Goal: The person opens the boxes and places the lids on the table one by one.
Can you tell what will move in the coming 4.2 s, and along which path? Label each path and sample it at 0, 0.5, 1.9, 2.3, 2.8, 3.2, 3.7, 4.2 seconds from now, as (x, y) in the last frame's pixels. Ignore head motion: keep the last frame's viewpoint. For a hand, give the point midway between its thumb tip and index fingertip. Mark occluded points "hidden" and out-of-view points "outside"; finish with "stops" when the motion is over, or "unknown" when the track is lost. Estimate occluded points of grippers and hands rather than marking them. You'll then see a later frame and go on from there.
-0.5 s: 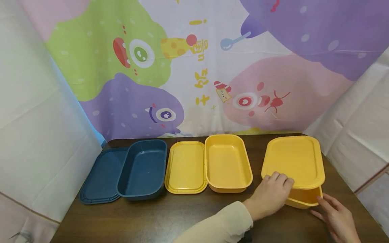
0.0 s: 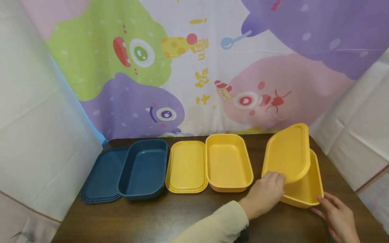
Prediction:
yellow plastic lid: (288, 153) (284, 149) (280, 153) (278, 155) (276, 160) (276, 163) stops
yellow plastic box: (301, 184) (301, 177) (311, 176) (314, 176) (317, 177) (321, 178) stops
right hand: (310, 190) (311, 189) (329, 191) (332, 192) (335, 191) (339, 194) (341, 193) (344, 194)

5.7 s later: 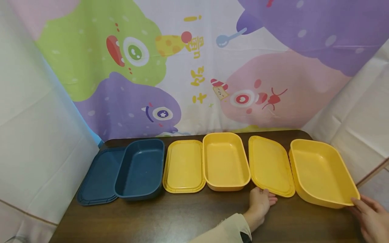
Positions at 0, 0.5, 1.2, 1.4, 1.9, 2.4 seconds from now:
yellow plastic box: (322, 173) (321, 169) (316, 165) stops
right hand: (343, 188) (341, 185) (339, 180) stops

